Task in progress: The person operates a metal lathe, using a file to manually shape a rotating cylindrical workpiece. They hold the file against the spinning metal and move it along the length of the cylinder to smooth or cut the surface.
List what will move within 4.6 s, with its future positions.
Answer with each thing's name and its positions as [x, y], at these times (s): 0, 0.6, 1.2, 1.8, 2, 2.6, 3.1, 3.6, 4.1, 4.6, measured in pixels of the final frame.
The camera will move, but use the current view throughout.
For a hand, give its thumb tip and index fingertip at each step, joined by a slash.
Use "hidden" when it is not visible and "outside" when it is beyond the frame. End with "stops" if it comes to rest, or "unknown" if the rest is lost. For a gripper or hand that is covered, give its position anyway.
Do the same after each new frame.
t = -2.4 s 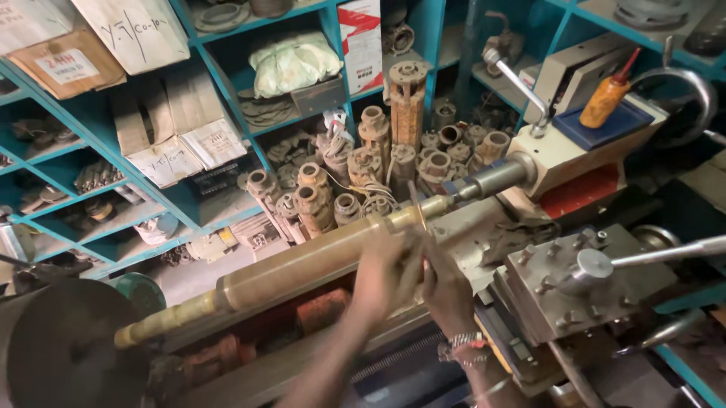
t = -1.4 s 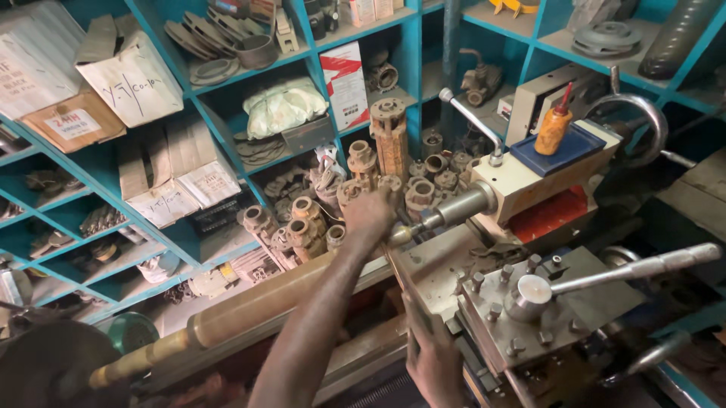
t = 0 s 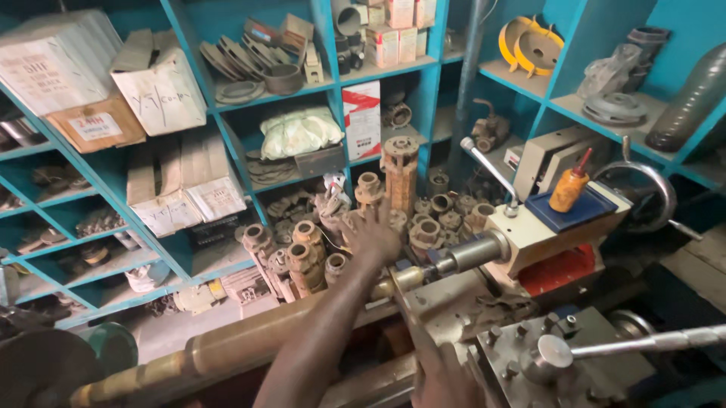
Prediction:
left hand: [397, 229]/[384, 197] [406, 230]/[386, 200] [412, 218]/[389, 196] [423, 220]/[400, 193] [420, 217]/[397, 188] [420, 219]/[397, 203] [410, 223]/[390, 200] [401, 223]/[383, 201] [394, 221]/[380, 198] [410, 222]/[395, 204]
right hand: [420, 371]/[413, 316] [420, 368]/[412, 314] [422, 359]/[420, 314] [415, 354]/[420, 316] [416, 353]/[424, 316] [419, 354]/[425, 314] [429, 362]/[422, 320] [415, 370]/[406, 319] [423, 370]/[413, 317] [414, 347]/[411, 308]

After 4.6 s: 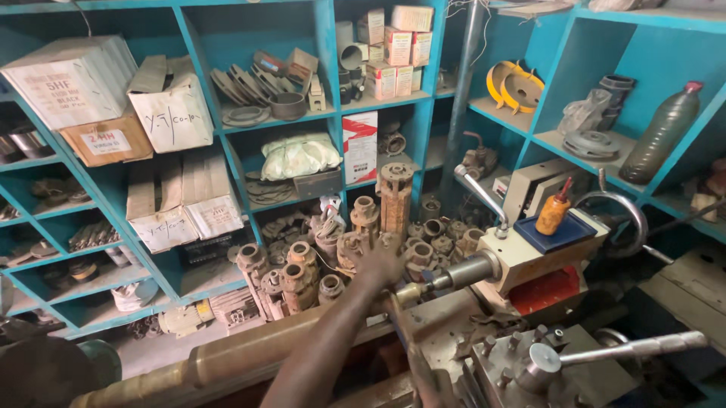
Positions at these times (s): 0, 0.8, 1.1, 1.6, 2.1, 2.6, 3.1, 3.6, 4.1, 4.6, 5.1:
left hand: [409, 251]/[395, 234] [406, 246]/[397, 246] [408, 252]/[395, 250] [409, 258]/[395, 258] [417, 265]/[398, 258] [418, 260]/[404, 258] [411, 259]/[394, 255] [411, 268]/[396, 264] [405, 251]/[389, 244] [412, 252]/[398, 246] [422, 258]/[408, 243]
right hand: [412, 373]/[409, 333] [412, 386]/[416, 344] [409, 391]/[412, 344] [409, 390]/[414, 349] [404, 391]/[415, 357] [408, 402]/[413, 357] [403, 386]/[415, 343] [408, 405]/[410, 356] [406, 395]/[404, 342] [398, 381]/[407, 344] [405, 399]/[415, 360]

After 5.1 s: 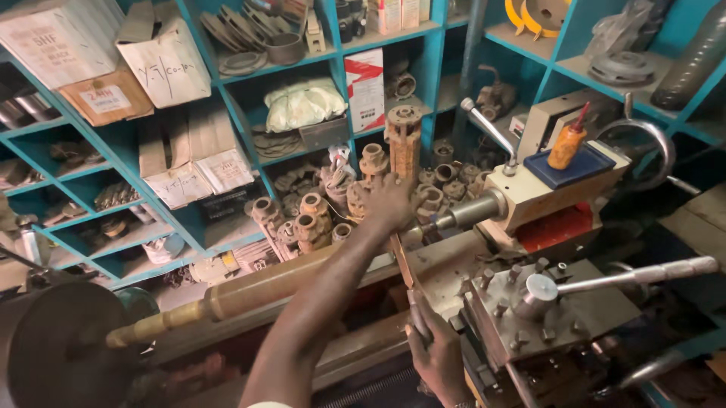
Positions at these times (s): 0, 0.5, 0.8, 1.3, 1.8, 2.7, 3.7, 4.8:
flat metal file with handle: [404, 265] [374, 264] [371, 262] [373, 268] [375, 272] [372, 277] [376, 267] [377, 264]
left hand: [428, 196]/[415, 182] [391, 198]/[375, 186] [393, 201]/[379, 187] [398, 201]/[383, 186] [403, 212]/[391, 203] [395, 207]/[382, 187] [385, 201]/[374, 184] [384, 201]/[374, 183]
right hand: [410, 327]/[419, 293] [377, 320]/[385, 283] [374, 321]/[382, 288] [373, 321]/[384, 286] [370, 330]/[386, 293] [364, 335]/[381, 297] [387, 331]/[386, 286] [399, 337]/[384, 283]

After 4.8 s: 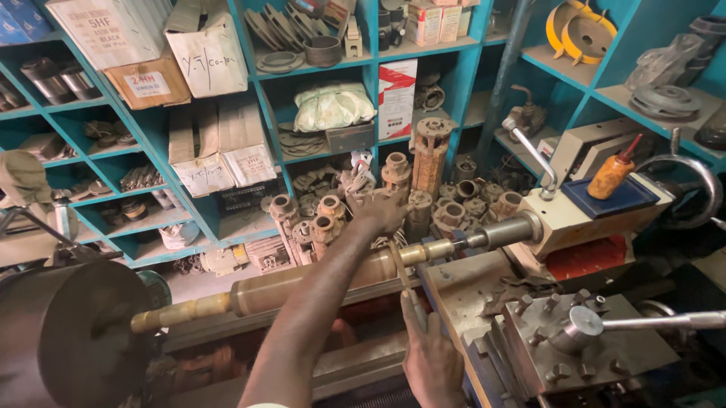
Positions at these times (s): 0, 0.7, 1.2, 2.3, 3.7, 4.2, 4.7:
flat metal file with handle: [400, 270] [405, 273] [405, 274] [402, 253] [284, 331] [272, 310] [266, 313]
left hand: [413, 206]/[403, 188] [415, 211]/[409, 188] [424, 212]/[415, 190] [415, 183]/[403, 164] [297, 394]/[291, 391] [289, 361]/[286, 354] [299, 373]/[296, 369]
right hand: [418, 347]/[408, 290] [415, 343]/[412, 291] [408, 337]/[417, 298] [409, 319]/[413, 270] [263, 280]/[269, 269] [258, 263]/[233, 233] [229, 244]/[211, 216]

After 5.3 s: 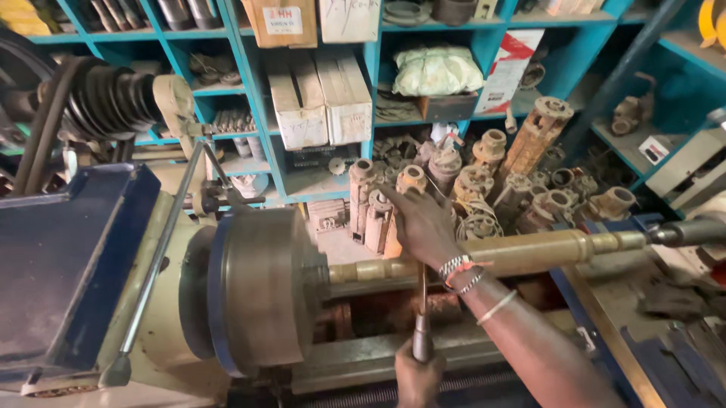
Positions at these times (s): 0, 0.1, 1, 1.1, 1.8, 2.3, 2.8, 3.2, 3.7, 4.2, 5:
flat metal file with handle: [423, 290] [422, 292] [424, 281] [425, 286] [429, 296] [428, 281] [429, 268] [428, 277] [428, 278] [434, 301] [459, 320]
left hand: [438, 353]/[431, 349] [441, 354]/[434, 350] [454, 348]/[438, 329] [450, 348]/[422, 326] [445, 343]/[434, 322] [447, 348]/[439, 323] [448, 353]/[438, 344] [462, 366]/[453, 352] [458, 358]/[447, 348] [463, 369]/[452, 367] [436, 378]/[441, 354]
right hand: [400, 213]/[381, 182] [399, 213]/[382, 184] [393, 204]/[376, 185] [391, 203]/[374, 188] [395, 215]/[380, 201] [404, 200]/[395, 187] [405, 190]/[398, 175] [398, 207]/[387, 192] [398, 201]/[384, 184] [404, 239]/[384, 209] [449, 398]/[458, 354]

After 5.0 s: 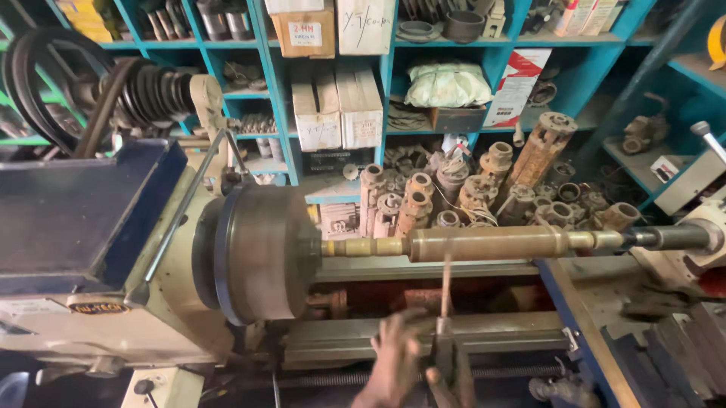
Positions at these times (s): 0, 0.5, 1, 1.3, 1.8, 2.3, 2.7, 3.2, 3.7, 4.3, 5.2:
flat metal file with handle: [446, 297] [407, 263] [409, 265] [407, 266] [409, 263] [408, 262] [409, 261] [414, 268] [411, 262] [410, 257] [415, 262]
left hand: [418, 340]/[426, 323] [405, 177]/[403, 170] [412, 177]/[408, 171] [414, 179]/[410, 174] [418, 171]/[415, 168] [425, 179]/[422, 180] [435, 182]/[434, 193] [452, 198]/[447, 189] [439, 182]/[433, 164] [425, 171]/[420, 161] [429, 168]/[430, 170]
right hand: [431, 363]/[445, 330] [411, 317]/[425, 284] [412, 319]/[421, 295] [410, 319]/[420, 296] [411, 318]/[420, 296] [405, 313]/[414, 290] [400, 314]/[412, 293] [398, 310]/[420, 299] [399, 315]/[420, 300] [413, 313]/[428, 292] [406, 315]/[427, 294]

